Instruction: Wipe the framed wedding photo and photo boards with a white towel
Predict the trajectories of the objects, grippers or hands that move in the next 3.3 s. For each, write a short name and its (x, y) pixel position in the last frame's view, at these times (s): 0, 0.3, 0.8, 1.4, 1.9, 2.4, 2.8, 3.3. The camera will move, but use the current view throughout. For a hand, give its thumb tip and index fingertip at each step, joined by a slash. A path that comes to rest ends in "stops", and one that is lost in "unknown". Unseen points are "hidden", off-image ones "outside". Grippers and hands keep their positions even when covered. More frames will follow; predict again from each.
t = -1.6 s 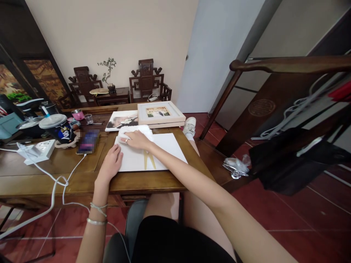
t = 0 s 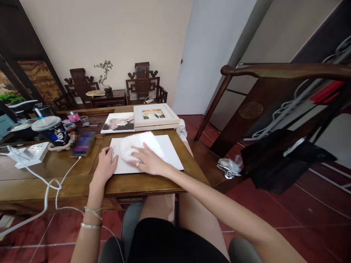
white towel: (140, 148) (169, 156) (176, 150) (137, 156) (201, 113) (186, 142) (177, 158) (171, 166)
dark wedding photo board with white back: (145, 154) (145, 154) (143, 154) (134, 161) (160, 121) (147, 160) (116, 170) (113, 168)
left hand: (117, 155)/(116, 149) (116, 155)/(112, 148) (104, 147)/(108, 143) (67, 153)/(74, 134) (116, 149)/(112, 144) (135, 182)/(137, 176) (107, 193)/(108, 193) (109, 188)/(106, 187)
right hand: (131, 161)/(129, 162) (163, 170)/(164, 175) (168, 159)/(173, 166) (128, 186)/(125, 180) (173, 112)/(182, 109) unknown

